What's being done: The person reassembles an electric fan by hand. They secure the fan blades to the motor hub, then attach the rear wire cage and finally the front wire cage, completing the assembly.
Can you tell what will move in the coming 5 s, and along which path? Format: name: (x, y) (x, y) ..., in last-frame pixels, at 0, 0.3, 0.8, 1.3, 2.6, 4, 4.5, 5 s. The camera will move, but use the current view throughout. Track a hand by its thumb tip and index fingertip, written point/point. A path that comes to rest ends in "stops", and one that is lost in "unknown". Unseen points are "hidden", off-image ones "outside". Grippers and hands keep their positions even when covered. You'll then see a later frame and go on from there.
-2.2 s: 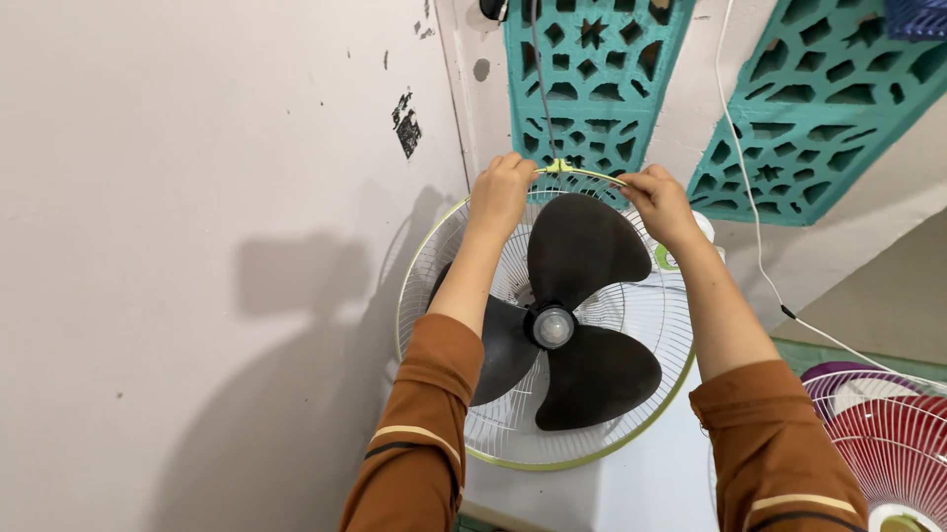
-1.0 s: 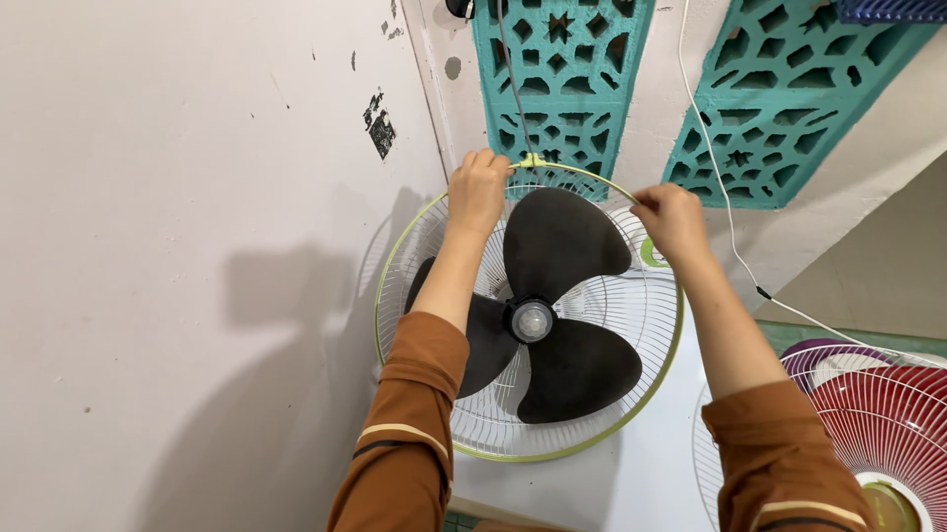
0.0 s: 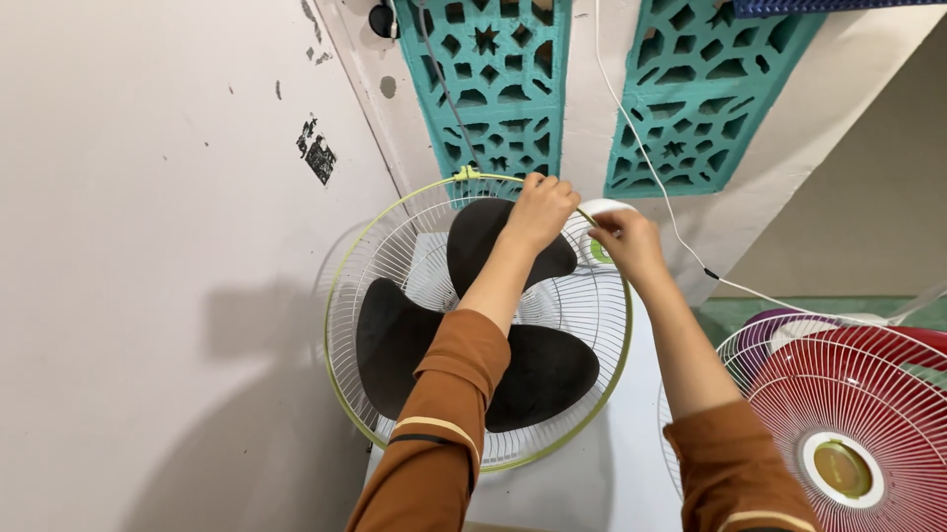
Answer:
lime green fan rim ring: (478, 321) (475, 320) (472, 320) (474, 319) (494, 315) (489, 313) (494, 306) (496, 304)
left hand: (564, 205)/(569, 207) (562, 204)/(570, 205) (561, 202)/(568, 204) (564, 199)/(575, 195) (385, 227)/(383, 222) (346, 331)/(337, 325) (366, 384)/(360, 382) (376, 387)/(371, 378)
right hand: (590, 232)/(598, 218) (616, 275)/(623, 264) (615, 280)/(622, 272) (618, 285)/(627, 283) (625, 292)/(644, 267) (392, 222)/(382, 223) stops

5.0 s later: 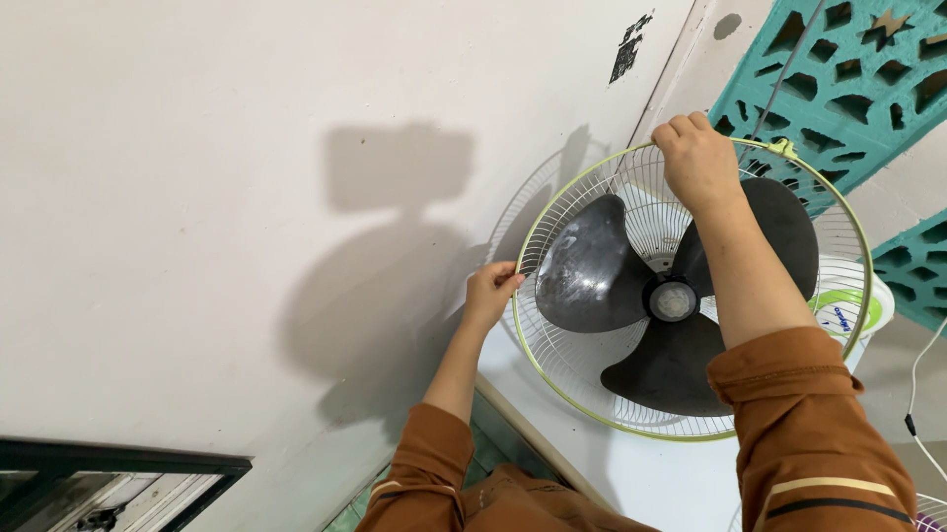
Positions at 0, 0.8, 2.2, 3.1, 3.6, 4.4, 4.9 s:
lime green fan rim ring: (692, 290) (687, 284) (682, 292) (672, 282) (675, 275) stops
left hand: (521, 278)/(520, 268) (523, 306)/(517, 281) (527, 341)/(523, 317) (526, 337)/(520, 313) (527, 337)/(519, 313) (516, 314)/(513, 294) (515, 303)/(514, 283)
right hand: (668, 147)/(660, 143) (552, 347)/(553, 339) (542, 367)/(543, 350) (752, 420)/(750, 410) (759, 409)/(755, 402) (767, 399)/(760, 393) (773, 395)/(766, 388)

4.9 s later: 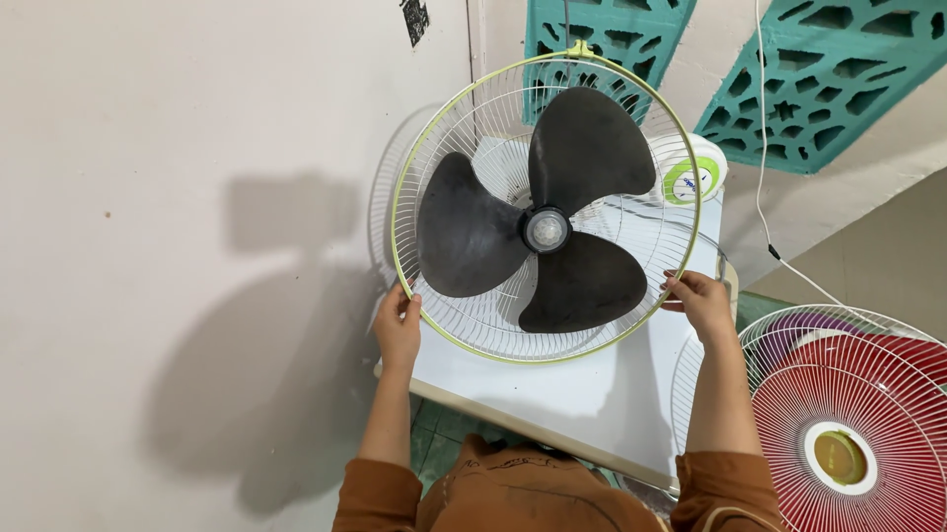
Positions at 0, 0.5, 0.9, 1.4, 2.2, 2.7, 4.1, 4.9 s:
lime green fan rim ring: (546, 208) (552, 212) (556, 219) (554, 217) (551, 219) (554, 234) stops
left hand: (417, 298)/(409, 280) (416, 299)/(398, 275) (408, 286)/(405, 275) (409, 284)/(395, 258) (397, 252)/(400, 242) (388, 232)/(399, 231) (410, 168)/(415, 161) (421, 152)/(425, 142)
right hand: (671, 278)/(665, 274) (683, 261)/(684, 250) (690, 249)/(691, 236) (690, 247)/(692, 229) (689, 209)/(681, 207) (702, 202)/(687, 213) (690, 169)/(675, 166) (681, 155)/(668, 149)

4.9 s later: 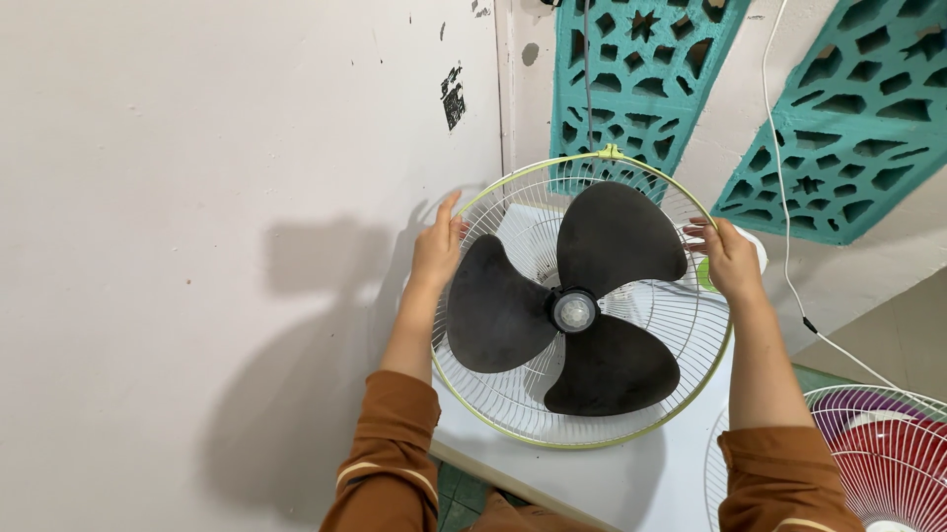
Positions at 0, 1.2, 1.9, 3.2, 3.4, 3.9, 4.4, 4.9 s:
left hand: (458, 217)/(462, 206) (471, 198)/(475, 204) (481, 194)/(490, 182) (502, 180)/(495, 188) (502, 180)/(495, 187) (503, 185)/(498, 185) (514, 179)/(512, 175) (524, 176)/(517, 176)
right hand: (708, 224)/(694, 217) (703, 216)/(692, 218) (698, 209)/(688, 211) (683, 200)/(678, 203) (682, 199)/(678, 203) (675, 197)/(678, 193) (661, 190)/(667, 186) (558, 167)/(560, 162)

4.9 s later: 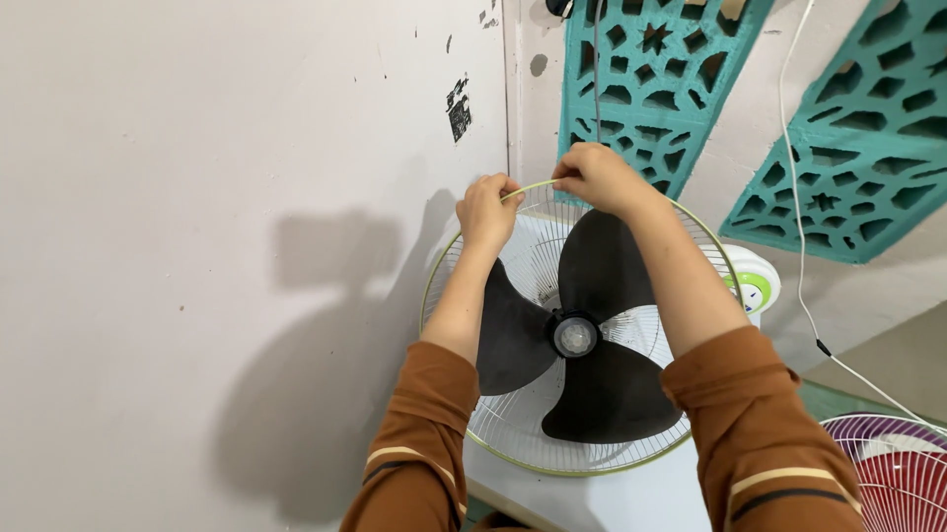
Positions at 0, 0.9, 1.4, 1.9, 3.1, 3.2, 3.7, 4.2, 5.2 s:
lime green fan rim ring: (583, 325) (589, 320) (579, 331) (594, 336) (577, 329) (575, 329) (586, 345) stops
white wire front fan cage with green hub: (900, 495) (900, 495) (900, 495) (900, 495) (900, 495) (900, 495) (900, 495) outside outside
left hand: (523, 193)/(516, 194) (499, 202)/(500, 191) (482, 225)/(480, 205) (459, 248)/(459, 234) (427, 319)/(418, 305) (434, 320)/(415, 287) (711, 510)/(758, 493) outside outside
right hand: (558, 186)/(560, 180) (572, 191)/(569, 169) (669, 220)/(679, 190) (718, 255)/(723, 243) (720, 348)/(736, 338) (720, 353)/(740, 334) outside/(919, 524) outside outside

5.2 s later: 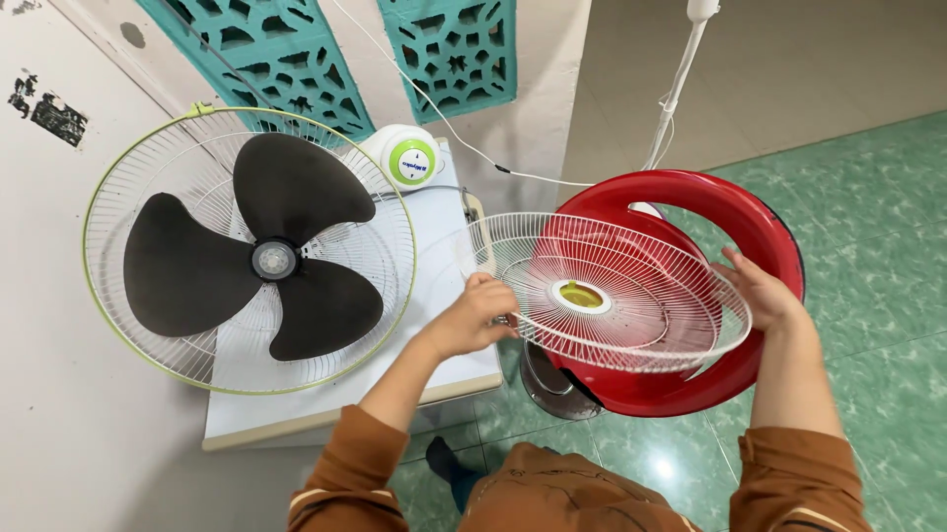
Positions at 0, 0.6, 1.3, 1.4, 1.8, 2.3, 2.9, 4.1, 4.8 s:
white wire front fan cage with green hub: (584, 296) (652, 272) (433, 217) (394, 224) (292, 245) (271, 258) stops
left hand: (516, 338)/(511, 323) (508, 311)/(496, 295) (276, 288)/(259, 265) (232, 293)/(212, 271) (128, 313)/(122, 297) (123, 326)/(119, 315) (128, 337)/(128, 321) (144, 331)/(138, 318) (145, 330)/(136, 317)
right hand: (740, 253)/(725, 250) (742, 235)/(707, 224) (563, 172)/(552, 177) (530, 175)/(526, 178) (428, 209)/(446, 185) (398, 216)/(421, 190) (400, 220)/(420, 194) (396, 224)/(417, 196) (406, 220)/(420, 195)

